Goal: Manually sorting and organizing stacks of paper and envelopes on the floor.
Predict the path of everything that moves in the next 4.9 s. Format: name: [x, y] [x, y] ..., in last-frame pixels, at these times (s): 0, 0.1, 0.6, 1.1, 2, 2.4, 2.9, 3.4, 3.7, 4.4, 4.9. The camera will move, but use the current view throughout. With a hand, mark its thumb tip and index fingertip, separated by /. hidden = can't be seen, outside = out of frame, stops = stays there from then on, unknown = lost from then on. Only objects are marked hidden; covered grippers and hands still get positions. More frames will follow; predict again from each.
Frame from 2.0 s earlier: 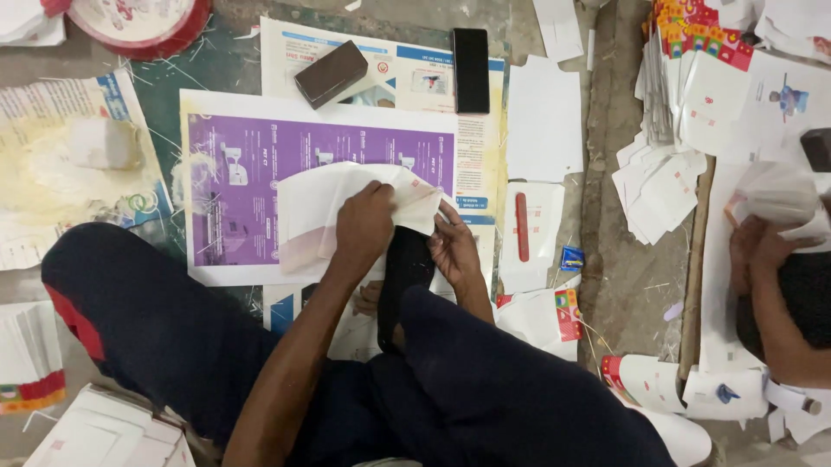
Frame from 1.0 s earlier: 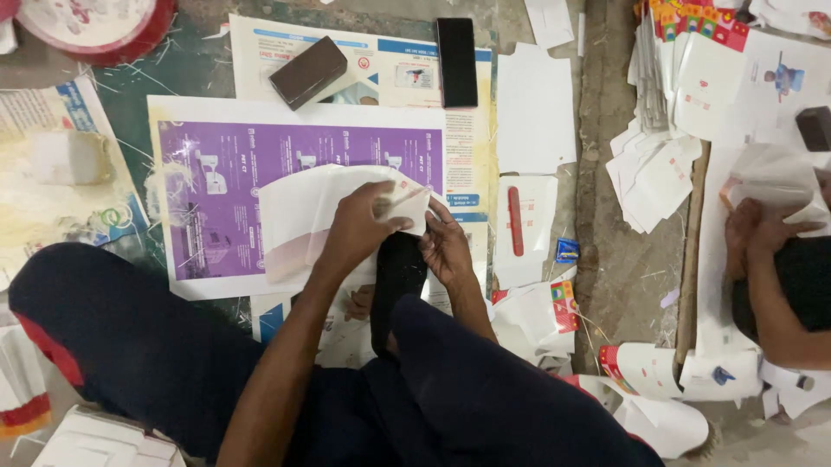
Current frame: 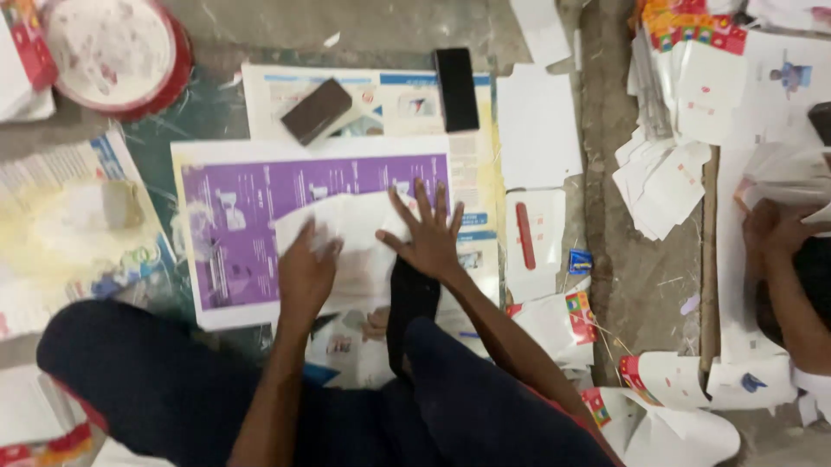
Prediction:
stack of small white paper envelopes: [364, 240] [362, 254] [365, 255] [378, 246] [361, 261] [369, 270] [351, 262] [389, 242] [344, 247] [387, 227] [378, 226]
left hand: [350, 233]/[329, 210] [372, 226]/[336, 183] [370, 240]/[362, 206] [343, 265]/[336, 278] [299, 254]/[290, 251] [311, 252]/[312, 248] [304, 292]/[308, 267] [352, 258]/[356, 231] [327, 254]/[318, 212] [319, 221]/[355, 191] [322, 211]/[355, 180]
right hand: [379, 241]/[393, 196] [376, 249]/[393, 197] [379, 264]/[397, 199] [388, 254]/[413, 201] [317, 263]/[300, 238] [326, 258]/[312, 233] [371, 226]/[368, 204] [417, 260]/[411, 228] [390, 268]/[381, 245] [429, 215]/[428, 188] [412, 221]/[405, 212]

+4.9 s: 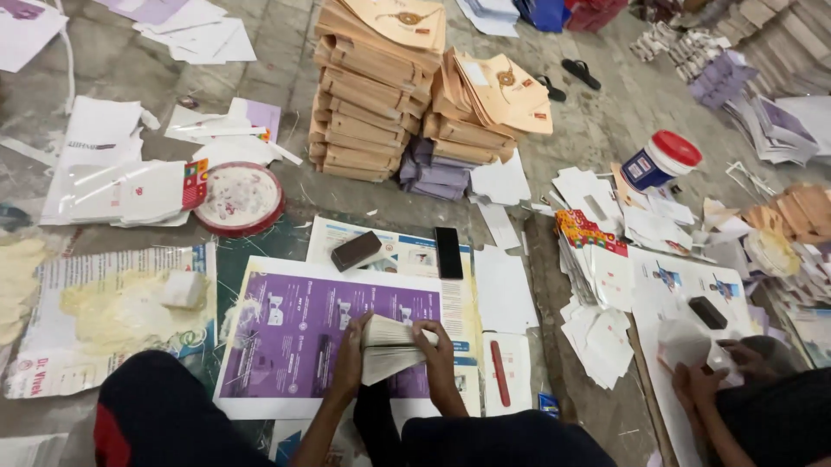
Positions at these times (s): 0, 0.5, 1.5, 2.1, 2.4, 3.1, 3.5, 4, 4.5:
stack of small white paper envelopes: [391, 348] [383, 357] [385, 366] [388, 355] [387, 376] [408, 407] [421, 435] [374, 420] [380, 363]
left hand: [354, 332]/[373, 322] [361, 328]/[374, 333] [359, 333]/[380, 338] [363, 323]/[379, 328] [357, 328]/[363, 356] [414, 402]/[390, 415] [404, 371]/[391, 371] [361, 425]/[351, 426] [349, 365]/[341, 365]
right hand: [418, 337]/[411, 337] [408, 342]/[409, 349] [403, 350]/[406, 351] [400, 363]/[396, 346] [389, 367]/[388, 358] [416, 345]/[420, 383] [460, 360]/[432, 391] [411, 417]/[401, 395] [409, 377]/[403, 353]

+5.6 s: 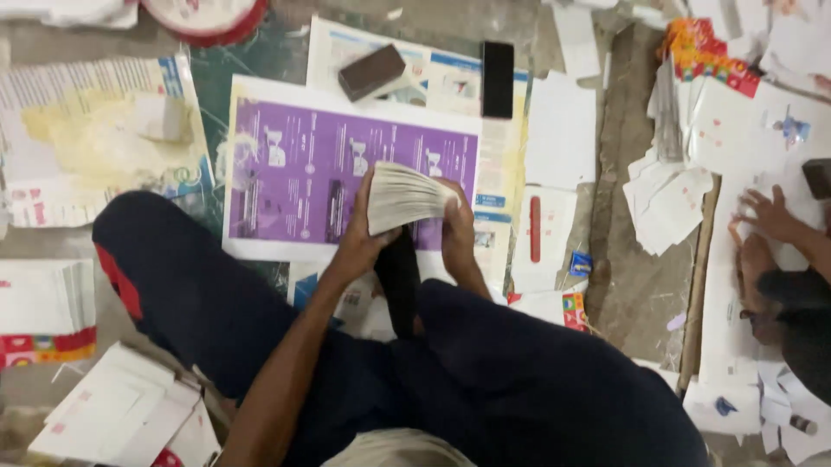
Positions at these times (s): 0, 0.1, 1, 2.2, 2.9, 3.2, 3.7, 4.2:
stack of small white paper envelopes: [406, 198] [401, 211] [399, 201] [407, 213] [413, 218] [413, 214] [401, 222] [366, 260]
left hand: [404, 239]/[372, 177] [398, 237]/[375, 175] [383, 227]/[364, 161] [389, 234]/[359, 171] [392, 246]/[373, 174] [403, 236]/[390, 172] [372, 213]/[380, 190] [304, 207]/[326, 229]
right hand: [446, 209]/[436, 189] [433, 200]/[431, 193] [415, 191]/[416, 194] [451, 203]/[434, 209] [436, 200]/[439, 212] [433, 205]/[433, 209] [404, 239]/[407, 221] [369, 258]/[372, 237]

